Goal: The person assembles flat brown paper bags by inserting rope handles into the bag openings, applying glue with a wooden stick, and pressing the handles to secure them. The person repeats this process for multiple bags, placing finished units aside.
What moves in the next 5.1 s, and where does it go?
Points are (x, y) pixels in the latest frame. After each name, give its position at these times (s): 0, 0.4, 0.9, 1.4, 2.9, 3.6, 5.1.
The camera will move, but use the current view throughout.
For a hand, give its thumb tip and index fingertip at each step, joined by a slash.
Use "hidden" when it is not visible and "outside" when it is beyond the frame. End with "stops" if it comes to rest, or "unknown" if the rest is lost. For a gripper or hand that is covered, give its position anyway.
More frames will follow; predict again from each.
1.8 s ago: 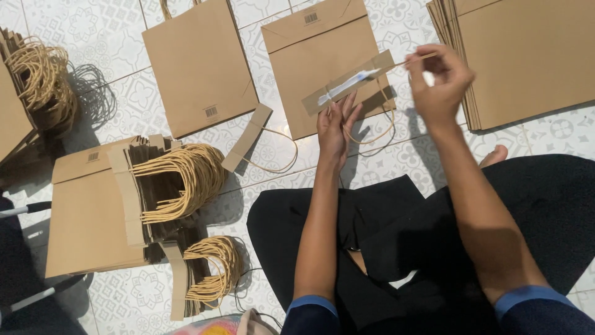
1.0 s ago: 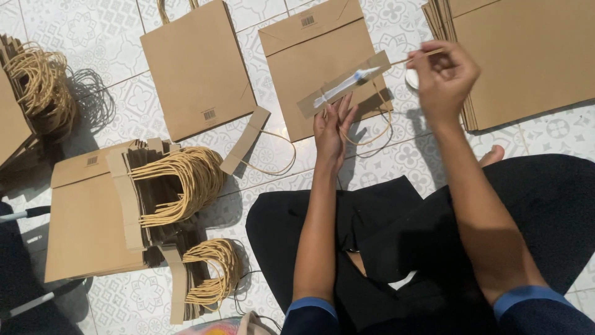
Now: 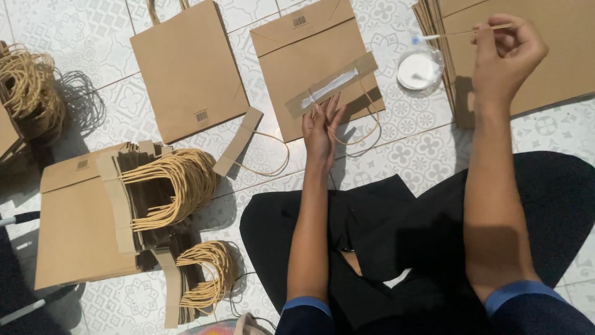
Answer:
wooden glue stick: (462, 33) (441, 57) (443, 55) (442, 58) (412, 50) (409, 49) (354, 78)
right hand: (485, 25)/(491, 19) (448, 55)/(447, 49) (449, 54)/(449, 47) (444, 58)/(442, 54) (430, 42)/(435, 31) (429, 41)/(436, 31) (369, 72)/(372, 63)

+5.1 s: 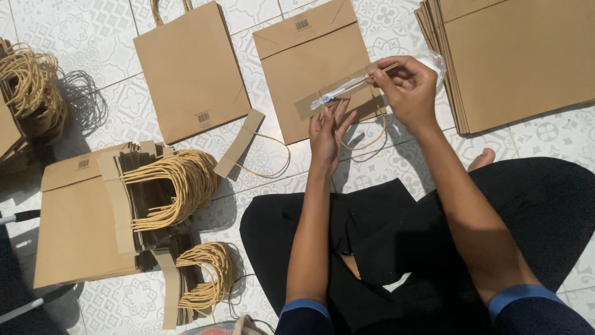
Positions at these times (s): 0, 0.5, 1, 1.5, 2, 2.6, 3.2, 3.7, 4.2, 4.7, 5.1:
rope handle with cardboard strip: (342, 97) (341, 96) (343, 96) (344, 97) (342, 97) (340, 95) (342, 94) (394, 47) (420, 35) (420, 41) (409, 42)
wooden glue stick: (362, 81) (393, 64) (388, 65) (377, 74) (382, 72) (465, 44) (459, 79) stops
left hand: (325, 110)/(333, 104) (323, 110)/(329, 102) (325, 110)/(332, 105) (326, 110)/(334, 108) (324, 111)/(330, 103) (323, 111)/(326, 99) (322, 108)/(327, 103) (333, 128)/(313, 106) (321, 142)/(309, 114) (321, 150)/(331, 119) (323, 130)/(316, 113)
right hand: (375, 76)/(379, 66) (407, 61)/(413, 49) (405, 58)/(411, 45) (392, 65)/(396, 55) (395, 65)/(400, 54) (484, 38)/(489, 27) (409, 70)/(402, 73) (400, 61)/(391, 65) (397, 69)/(390, 68) (396, 72)/(390, 70) (391, 71)/(386, 70)

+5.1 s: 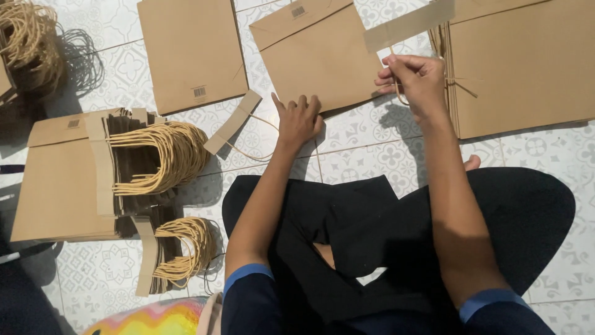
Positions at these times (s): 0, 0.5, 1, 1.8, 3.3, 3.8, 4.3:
flat brown paper bag: (321, 54) (319, 49) (318, 46) (317, 43) (324, 41) (324, 44) (328, 45)
rope handle with cardboard strip: (410, 32) (399, 36) (386, 69) (341, 116) (349, 108) (341, 118) (344, 119)
left hand: (318, 116)/(312, 98) (339, 108)/(345, 84) (326, 95)/(326, 72) (323, 86)/(317, 70) (335, 92)/(320, 76) (326, 100)/(315, 81) (329, 108)/(320, 86)
right hand: (389, 60)/(385, 59) (383, 65)/(378, 67) (379, 96)/(376, 93) (336, 138)/(337, 138) (332, 122)/(336, 126) (364, 113)/(370, 107) (367, 112)/(370, 114)

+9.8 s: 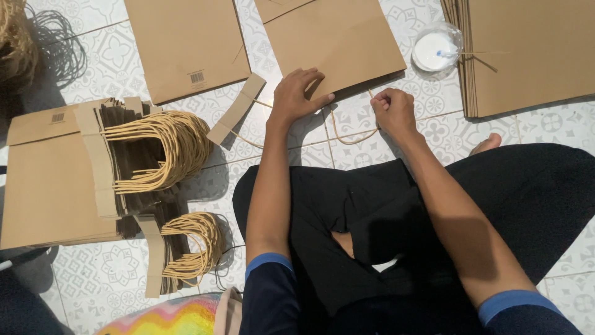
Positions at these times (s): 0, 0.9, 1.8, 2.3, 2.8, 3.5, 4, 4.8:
left hand: (333, 98)/(323, 78) (320, 97)/(322, 87) (316, 95)/(310, 81) (321, 128)/(323, 97) (321, 124)/(323, 97) (318, 119)/(315, 91) (316, 120)/(308, 77) (328, 116)/(320, 90)
right hand: (376, 104)/(377, 103) (373, 101)/(375, 99) (348, 112)/(361, 72) (344, 115)/(360, 76) (320, 120)/(315, 82) (315, 119)/(314, 93) (315, 114)/(305, 95) (329, 105)/(323, 88)

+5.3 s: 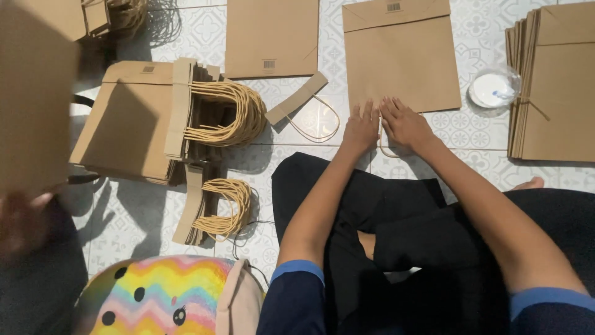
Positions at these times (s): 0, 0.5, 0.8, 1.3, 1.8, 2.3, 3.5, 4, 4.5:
rope handle with cardboard strip: (400, 128) (400, 128) (400, 128) (400, 128) (400, 128) (400, 128) (400, 128) (382, 132) (391, 127)
left hand: (376, 135)/(375, 106) (378, 142)/(376, 114) (378, 131)/(385, 114) (385, 122)/(385, 106) (379, 138)/(391, 109) (391, 135)/(405, 110) (368, 122)/(363, 108) (358, 118)/(351, 107) (374, 114)/(361, 99)
right hand: (381, 121)/(380, 103) (421, 131)/(422, 112) (416, 128)/(415, 109) (394, 128)/(389, 108) (429, 130)/(419, 107) (419, 131)/(412, 112) (434, 133)/(436, 108) (428, 113)/(454, 106) (439, 91)/(454, 79)

